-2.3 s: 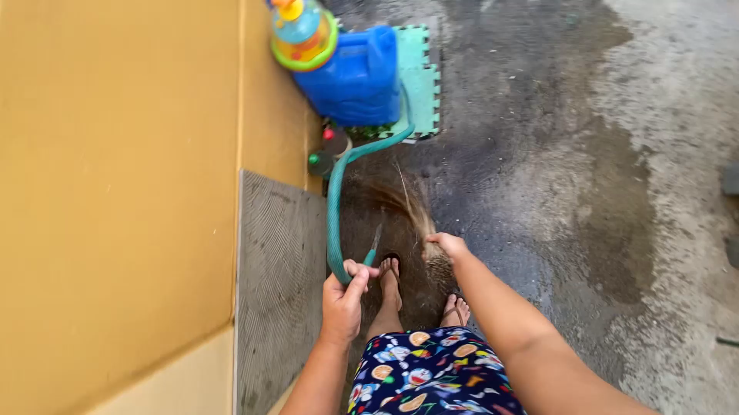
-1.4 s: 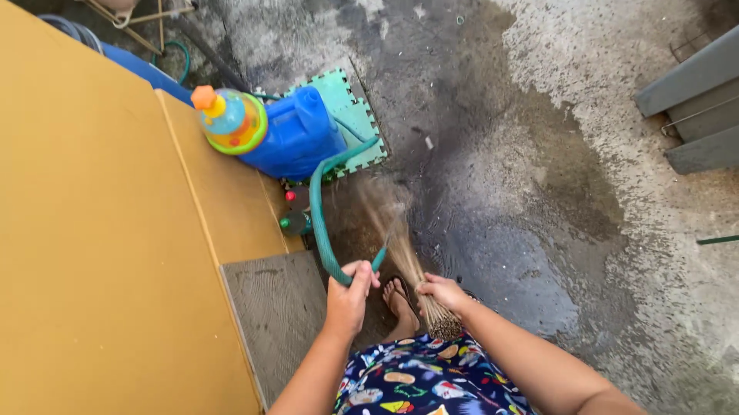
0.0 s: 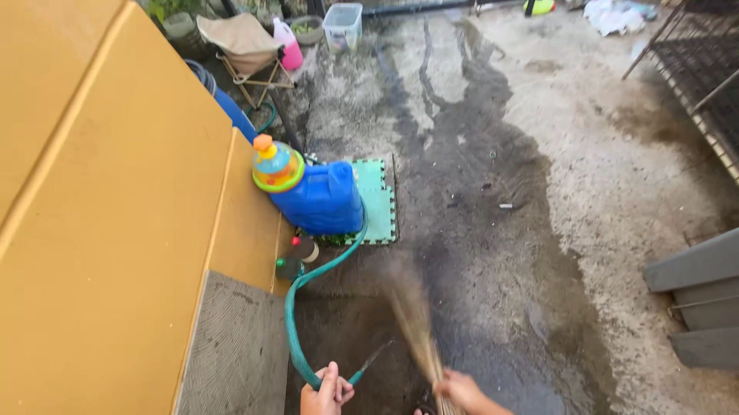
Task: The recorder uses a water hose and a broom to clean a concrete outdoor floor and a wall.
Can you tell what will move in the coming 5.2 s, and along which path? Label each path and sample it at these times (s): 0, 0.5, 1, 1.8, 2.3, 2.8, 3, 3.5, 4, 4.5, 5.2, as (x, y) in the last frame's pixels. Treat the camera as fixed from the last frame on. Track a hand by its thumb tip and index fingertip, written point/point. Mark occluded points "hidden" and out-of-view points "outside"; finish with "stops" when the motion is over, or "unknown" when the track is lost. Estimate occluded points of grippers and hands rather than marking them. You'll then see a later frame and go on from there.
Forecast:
green garden hose: (298, 355) (357, 342) (396, 281) (424, 187) (447, 185) (424, 152) (425, 157) (415, 155) (398, 170) (393, 167) (422, 199)
stick broom: (420, 340) (471, 349) (447, 356) (464, 277) outside (427, 204) (472, 255) (461, 311) (457, 257) (463, 315) (550, 354)
left hand: (330, 362)/(333, 388) (393, 361)/(396, 381) (437, 295)/(436, 306) (458, 215)/(459, 208) (473, 220)/(474, 215) (451, 181)/(452, 174) (453, 186)/(455, 179) (446, 188)/(447, 181) (435, 196)/(435, 190) (437, 183)/(436, 177) (417, 191)/(420, 197)
right hand: (437, 387)/(438, 374) (481, 382)/(484, 375) (448, 354)/(455, 350) (474, 326)/(479, 316) outside (415, 229)/(414, 226) (457, 295)/(462, 290) (427, 284)/(416, 279) (441, 301)/(445, 292) (427, 304)/(420, 308) (529, 358)/(521, 365)

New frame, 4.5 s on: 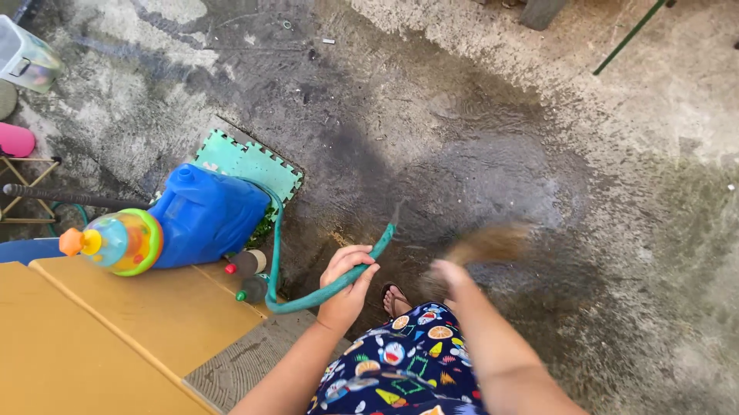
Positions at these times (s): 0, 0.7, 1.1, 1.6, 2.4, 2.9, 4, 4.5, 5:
green garden hose: (318, 297) (365, 203) (365, 205) (356, 144) (354, 33) outside outside outside outside
stick broom: (473, 250) (571, 255) (420, 160) (540, 126) outside outside outside (495, 25) outside
left hand: (375, 265)/(369, 260) (353, 199)/(362, 201) (353, 213)/(329, 246) (360, 149)/(354, 158) (354, 38)/(353, 53) outside outside outside outside
right hand: (437, 263)/(433, 270) (555, 273)/(550, 282) (407, 179)/(405, 186) (552, 171)/(548, 166) (395, 33)/(401, 15) outside outside outside outside

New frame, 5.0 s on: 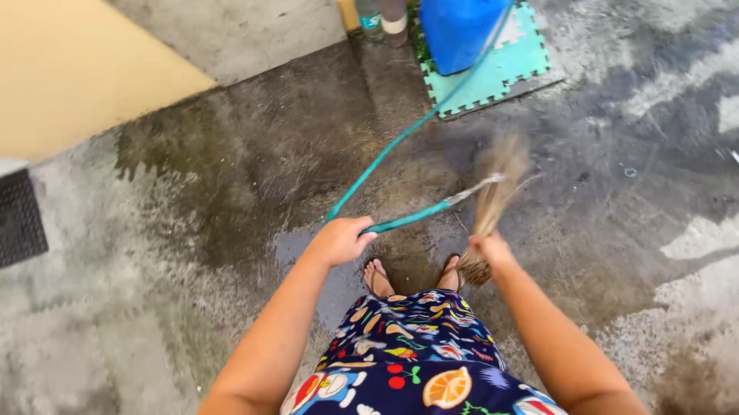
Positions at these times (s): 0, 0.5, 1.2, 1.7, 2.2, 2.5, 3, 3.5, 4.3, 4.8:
green garden hose: (379, 228) (354, 245) (216, 147) (206, 157) (208, 145) (248, 182) (346, 228) (440, 271) (554, 287) (657, 273)
stick broom: (491, 207) (312, 235) (349, 240) (412, 223) (302, 241) (424, 204) (455, 264) (615, 279) (648, 262) (716, 259)
left hand: (372, 237)/(366, 232) (348, 255)/(339, 250) (238, 200)/(243, 197) (226, 200)/(229, 203) (239, 185)/(241, 179) (286, 223)/(287, 205) (373, 270)/(378, 253) (436, 277)/(436, 261) (546, 299)/(542, 281) (654, 284)/(635, 269)
right hand: (473, 240)/(478, 232) (347, 236)/(343, 247) (355, 288)/(362, 270) (414, 260)/(415, 259) (307, 274)/(313, 263) (427, 228)/(426, 233) (475, 296)/(469, 290) (594, 315)/(605, 306) (634, 292)/(614, 296) (710, 276)/(685, 281)

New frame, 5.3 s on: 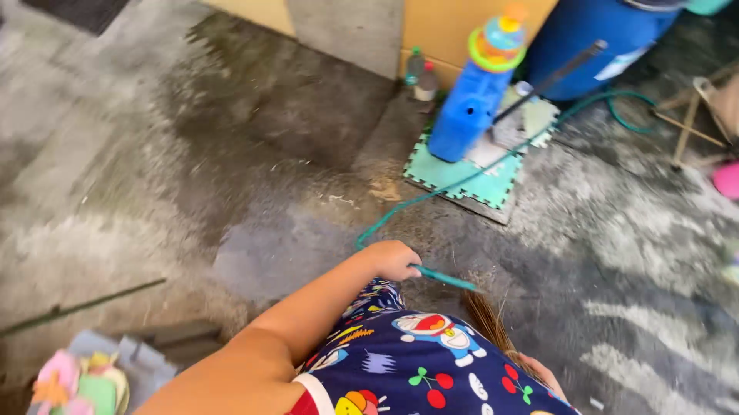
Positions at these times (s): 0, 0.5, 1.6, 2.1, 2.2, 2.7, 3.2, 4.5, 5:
green garden hose: (427, 272) (423, 270) (417, 260) (417, 251) (413, 248) (411, 244) (423, 245) (442, 258) (449, 254)
stick broom: (491, 325) (508, 307) (576, 348) (498, 321) (540, 364) (452, 256) (469, 281) (466, 323) (488, 317)
left hand: (418, 276)/(417, 270) (415, 277)/(414, 272) (409, 264)/(412, 257) (411, 253)/(409, 249) (406, 251)/(407, 248) (404, 245)/(406, 240) (416, 247)/(420, 242) (435, 257)/(434, 252) (446, 255)/(444, 250)
right hand: (523, 362)/(512, 352) (527, 315)/(517, 322) (539, 359)/(542, 359) (478, 341)/(477, 346) (499, 356)/(504, 362) (442, 284)/(441, 284) (461, 305)/(457, 303) (455, 344)/(452, 344) (465, 345)/(466, 342)

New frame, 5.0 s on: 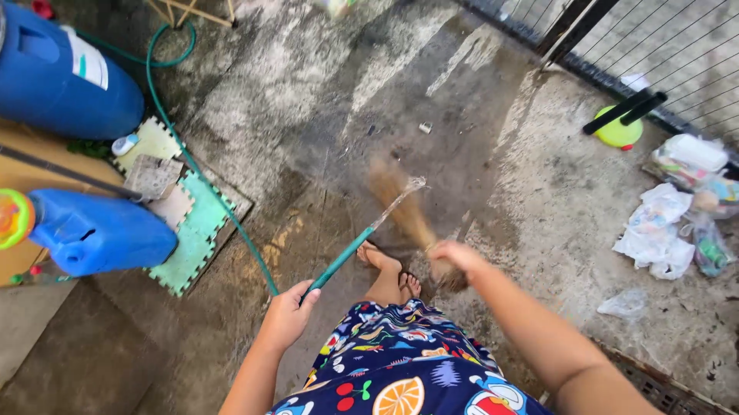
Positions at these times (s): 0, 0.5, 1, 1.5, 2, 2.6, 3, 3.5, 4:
green garden hose: (320, 281) (350, 250) (325, 228) (321, 216) (323, 204) (303, 198) (272, 195) (276, 156) (290, 116)
stick broom: (412, 221) (509, 151) (380, 182) (392, 160) (471, 123) (362, 135) (364, 127) (421, 93) (346, 133)
left hand: (318, 290)/(316, 284) (347, 260)/(345, 255) (322, 234)/(321, 235) (322, 224)/(320, 223) (324, 212)/(323, 213) (302, 204)/(299, 208) (272, 198)/(270, 204) (274, 162)/(273, 170) (286, 119)/(282, 125)
right hand: (435, 253)/(434, 249) (499, 186)/(499, 182) (418, 166)/(411, 178) (411, 196)/(417, 176) (462, 149)/(462, 150) (381, 153)/(383, 156) (363, 161)/(367, 157) (437, 100)/(435, 105) (363, 140)/(362, 150)

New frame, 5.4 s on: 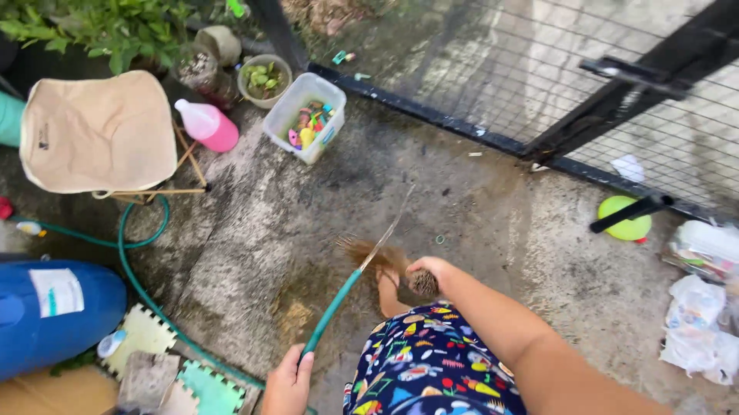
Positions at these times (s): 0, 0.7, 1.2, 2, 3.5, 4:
green garden hose: (312, 342) (363, 311) (384, 309) (359, 284) (393, 314) (415, 303)
stick broom: (390, 263) (474, 244) (462, 230) (459, 169) (462, 216) (572, 178)
left hand: (309, 354)/(307, 350) (362, 320)/(358, 318) (385, 320)/(380, 318) (360, 293)/(358, 295) (390, 324)/(386, 322) (415, 312)/(409, 307)
right hand: (408, 268)/(406, 273) (500, 257)/(497, 261) (495, 244)/(490, 250) (477, 182)/(479, 185) (481, 254)/(482, 260) (561, 223)/(562, 207)

